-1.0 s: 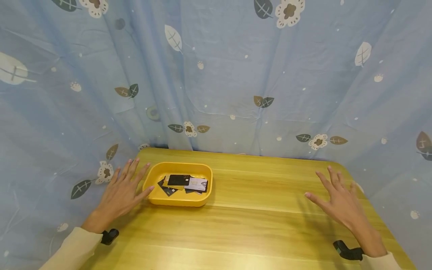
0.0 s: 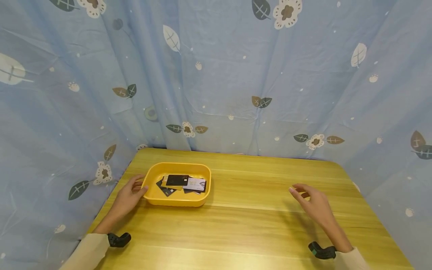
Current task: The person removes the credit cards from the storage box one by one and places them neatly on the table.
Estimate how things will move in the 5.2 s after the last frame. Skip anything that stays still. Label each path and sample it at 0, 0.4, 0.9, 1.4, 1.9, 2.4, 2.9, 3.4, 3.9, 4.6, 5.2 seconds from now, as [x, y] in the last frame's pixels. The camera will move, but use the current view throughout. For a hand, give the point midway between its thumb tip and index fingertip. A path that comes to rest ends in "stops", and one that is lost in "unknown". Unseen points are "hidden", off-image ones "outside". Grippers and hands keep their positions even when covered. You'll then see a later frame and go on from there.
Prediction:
right hand: [290, 188] [283, 189] [268, 188] [253, 185] [238, 183] [218, 178] [204, 177] [192, 179] [181, 179] stops

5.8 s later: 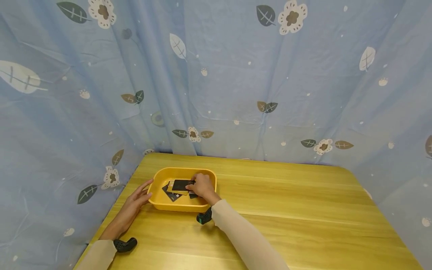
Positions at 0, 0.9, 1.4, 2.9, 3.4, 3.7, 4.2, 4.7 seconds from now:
black credit card: [183, 185] [180, 187] [180, 187] [191, 178] [202, 176] [209, 174] [219, 173] [232, 172]
right hand: [186, 184] [184, 186] [184, 182] [196, 173] [207, 171] [215, 170] [225, 169] [238, 169]

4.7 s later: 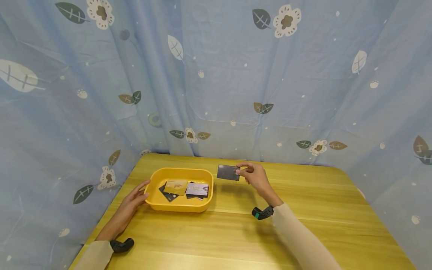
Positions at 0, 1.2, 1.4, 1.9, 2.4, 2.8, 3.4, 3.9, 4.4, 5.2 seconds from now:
black credit card: [228, 173] [247, 180] [246, 179] [244, 179] [241, 177] stops
right hand: [235, 169] [253, 176] [252, 176] [248, 176] [245, 176] [244, 175] [246, 173] [238, 171] [225, 169] [205, 172]

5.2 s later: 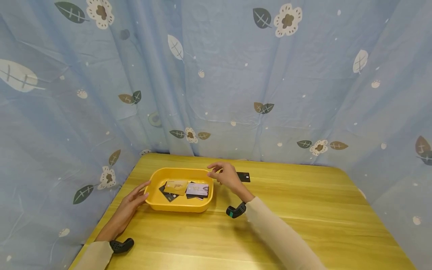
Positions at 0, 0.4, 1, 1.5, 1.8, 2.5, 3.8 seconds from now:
right hand: [205, 172] [193, 175] [185, 181] [182, 180] [181, 180] [181, 185] [177, 181]

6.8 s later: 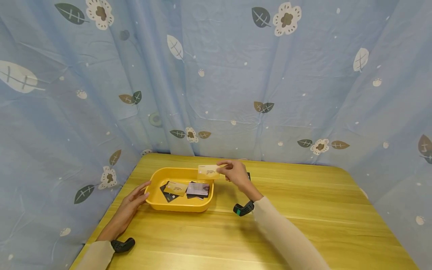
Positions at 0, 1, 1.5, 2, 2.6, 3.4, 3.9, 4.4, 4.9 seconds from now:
gold credit card: [209, 173] [228, 172] [241, 174] [253, 176] [263, 179] stops
right hand: [215, 167] [235, 167] [248, 170] [260, 171] [271, 175] stops

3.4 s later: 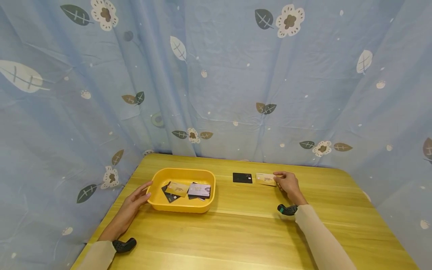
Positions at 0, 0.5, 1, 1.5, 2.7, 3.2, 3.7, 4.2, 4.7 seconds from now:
right hand: [273, 176] [271, 176] [269, 177] [269, 177] [253, 170] [240, 170] [228, 171] [214, 172] [201, 175]

